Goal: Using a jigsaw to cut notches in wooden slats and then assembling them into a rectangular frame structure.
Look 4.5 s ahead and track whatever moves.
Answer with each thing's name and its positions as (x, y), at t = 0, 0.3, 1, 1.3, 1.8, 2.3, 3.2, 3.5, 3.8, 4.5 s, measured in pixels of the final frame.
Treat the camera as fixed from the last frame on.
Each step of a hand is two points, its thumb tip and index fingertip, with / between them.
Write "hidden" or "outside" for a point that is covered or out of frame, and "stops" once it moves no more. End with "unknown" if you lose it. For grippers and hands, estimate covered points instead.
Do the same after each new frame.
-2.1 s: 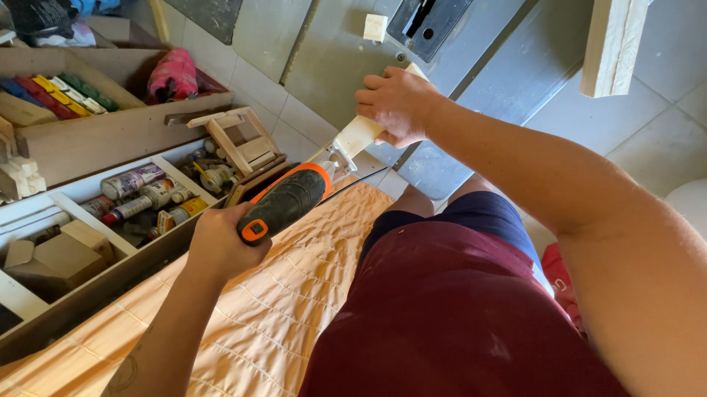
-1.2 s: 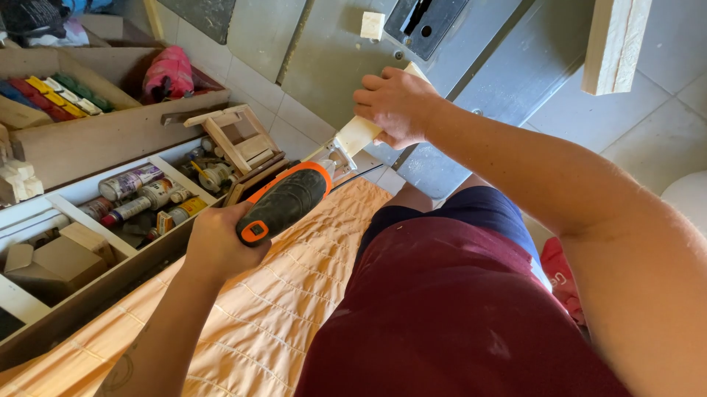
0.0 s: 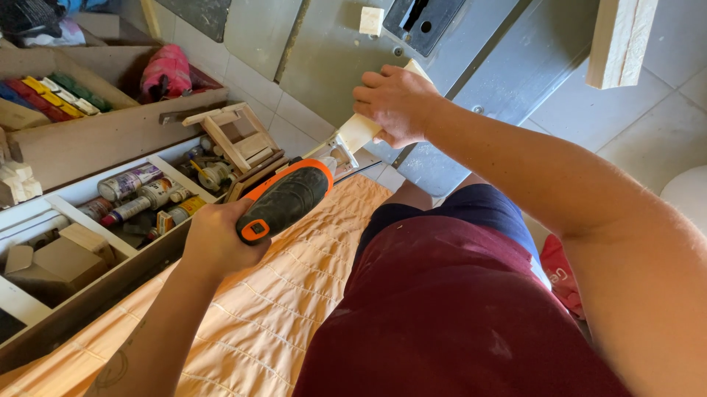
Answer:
orange and black jigsaw: (291, 196) (291, 196) (292, 197) (293, 211) (256, 263) (254, 282) (267, 274) (268, 261) (270, 226) (277, 210)
pale notched wooden slat: (358, 131) (358, 132) (359, 130) (356, 131) (335, 152) (331, 146) (336, 127) (325, 151) (332, 143) (335, 136)
left hand: (259, 236)/(254, 229) (260, 236)/(254, 228) (259, 236)/(255, 229) (265, 255)/(266, 240) (257, 306)/(244, 303) (265, 317)/(256, 324) (269, 316)/(259, 298) (270, 305)/(253, 290) (263, 275)/(257, 246) (264, 264)/(256, 250)
right hand: (374, 141)/(366, 107) (375, 140)/(368, 108) (376, 140)/(369, 108) (378, 138)/(360, 103) (382, 141)/(360, 107) (374, 156)/(387, 119) (390, 142)/(383, 100) (371, 135)/(345, 109) (366, 133)/(332, 104) (362, 139)/(330, 100)

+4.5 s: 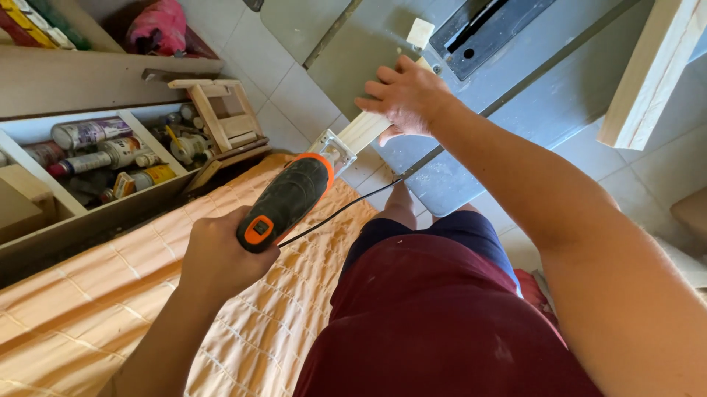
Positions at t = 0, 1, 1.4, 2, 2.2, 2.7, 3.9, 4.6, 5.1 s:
orange and black jigsaw: (292, 196) (322, 179) (327, 178) (332, 174) (334, 172) (335, 170) (338, 171) (134, 214) (20, 270)
pale notched wooden slat: (356, 136) (361, 138) (362, 137) (364, 137) (365, 137) (366, 136) (367, 136) (344, 156) (340, 164)
left hand: (267, 249)/(260, 232) (268, 245)/(254, 241) (269, 242)/(258, 238) (269, 238)/(257, 235) (269, 237)/(258, 234) (270, 236)/(256, 232) (271, 234)/(258, 231) (234, 274)/(230, 276) (231, 285)/(220, 295)
right hand: (382, 145)/(359, 99) (381, 149)/(368, 104) (380, 150)/(372, 105) (380, 151)/(376, 106) (381, 152)/(375, 106) (381, 153)/(376, 105) (382, 152)/(374, 106) (382, 145)/(368, 107) (372, 157)/(372, 123)

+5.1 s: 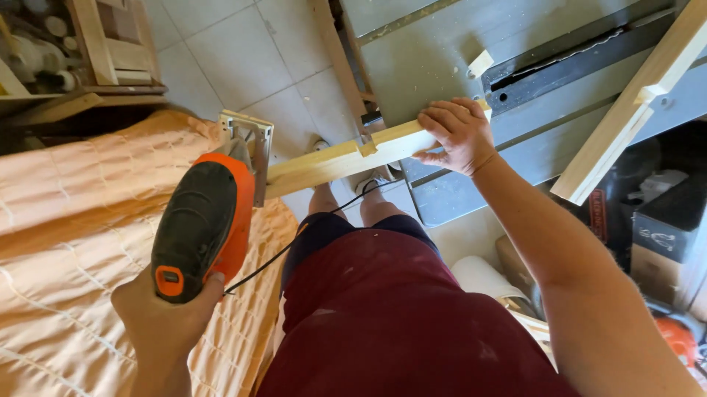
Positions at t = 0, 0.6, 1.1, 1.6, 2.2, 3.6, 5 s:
orange and black jigsaw: (210, 221) (210, 230) (419, 157) (497, 166) (466, 157) (482, 135) (482, 135)
pale notched wooden slat: (367, 152) (421, 150) (566, 147) (596, 158) (530, 146) outside (538, 30)
left hand: (215, 274)/(194, 288) (217, 276)/(202, 258) (363, 171)/(364, 134) (445, 159)/(456, 146) (436, 151)/(414, 149) outside outside
right hand: (407, 154)/(419, 121) (457, 174)/(484, 170) (533, 212)/(564, 208) (562, 222)/(584, 215) (497, 214)/(519, 205) outside (446, 45)/(468, 36)

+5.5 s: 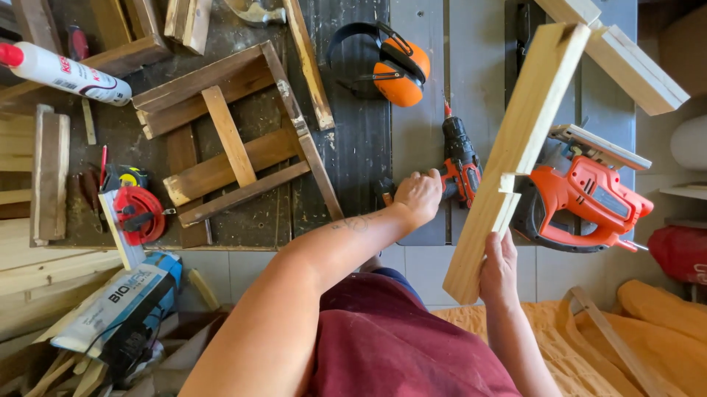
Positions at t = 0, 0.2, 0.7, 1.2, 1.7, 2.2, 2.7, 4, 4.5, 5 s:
pale notched wooden slat: (506, 171) (481, 156) (379, 140) (366, 139) (323, 187) (225, 246) (63, 244) (27, 273) outside outside
orange and black cordless drill: (453, 174) (448, 177) (398, 192) stops
dark brown wooden frame: (232, 138) (232, 138) (232, 132) (230, 130) (180, 145) (97, 184) (119, 172) (33, 215) (7, 259) outside
left hand: (434, 197)/(428, 184) (438, 214)/(429, 181) (301, 166)/(276, 143) (290, 171)/(290, 164) (148, 218)/(150, 187) (29, 250)/(21, 208) (60, 266)/(52, 238) (27, 289)/(42, 262) (18, 290)/(32, 252) outside
right hand: (493, 231)/(495, 209) (461, 221)/(482, 194) (370, 209)/(401, 180) (355, 203)/(392, 155) (384, 221)/(340, 163) (301, 243)/(233, 224) (93, 187)/(74, 210) (55, 260)/(46, 237) outside outside

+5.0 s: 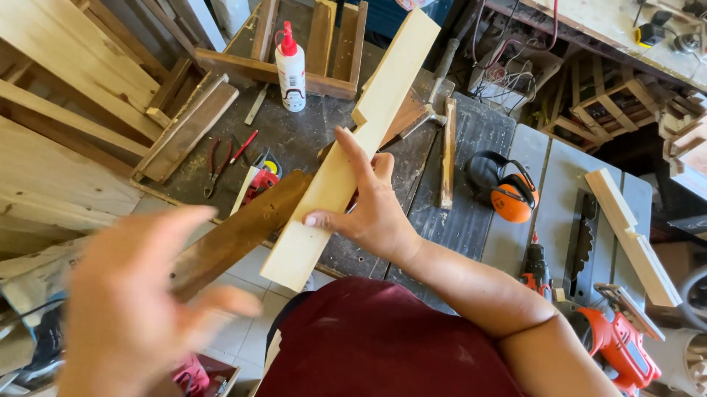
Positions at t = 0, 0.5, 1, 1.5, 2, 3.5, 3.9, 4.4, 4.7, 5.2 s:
pale notched wooden slat: (356, 149) (336, 159) (320, 187) (340, 209) (346, 207) (349, 220) stops
dark brown wooden frame: (289, 204) (341, 194) (330, 207) (320, 169) (321, 154) (320, 160) stops
left hand: (261, 303)/(209, 213) (236, 266)/(222, 221) (200, 303)/(187, 253) (227, 331)/(210, 289) (232, 358)/(204, 308) (233, 383)/(201, 314) (235, 373)/(202, 305) (242, 366)/(200, 302) (243, 376)/(199, 308) (243, 383)/(201, 308)
right hand: (305, 218)/(339, 132) (402, 142)/(418, 43) (418, 136)/(397, 93) (437, 126)/(416, 104) (432, 107)/(412, 106) (444, 130)/(420, 116) (450, 119)/(418, 113) (448, 123)/(419, 113) stops

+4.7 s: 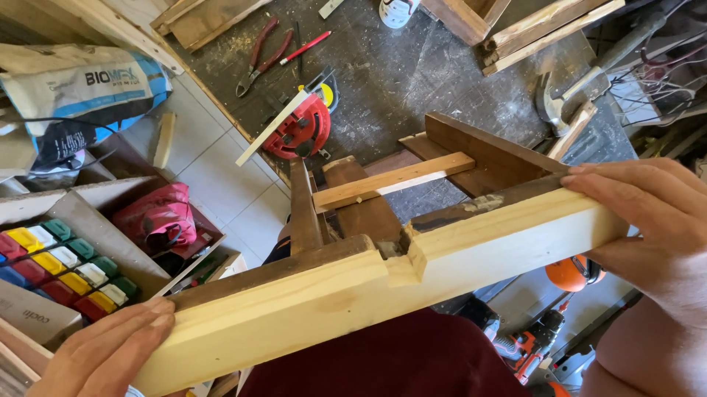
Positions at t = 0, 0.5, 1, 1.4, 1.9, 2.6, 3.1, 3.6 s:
pale notched wooden slat: (393, 287) (394, 288) (393, 289) (394, 288) (396, 288) (402, 302) (388, 272) (367, 205)
dark brown wooden frame: (394, 185) (395, 186) (394, 186) (394, 186) (396, 185) (390, 185) (388, 184) (382, 248)
left hand: outside/(169, 309) outside/(172, 309) outside/(170, 314) outside/(174, 308) outside/(172, 313) outside/(183, 334) (191, 358)/(167, 294) (200, 260)/(122, 245)
right hand: (603, 208)/(571, 182) (596, 213)/(571, 184) (603, 222)/(571, 183) (601, 219)/(572, 181) (558, 218)/(572, 182) (579, 230)/(574, 186) (580, 198)/(573, 162) (540, 195)/(563, 120)

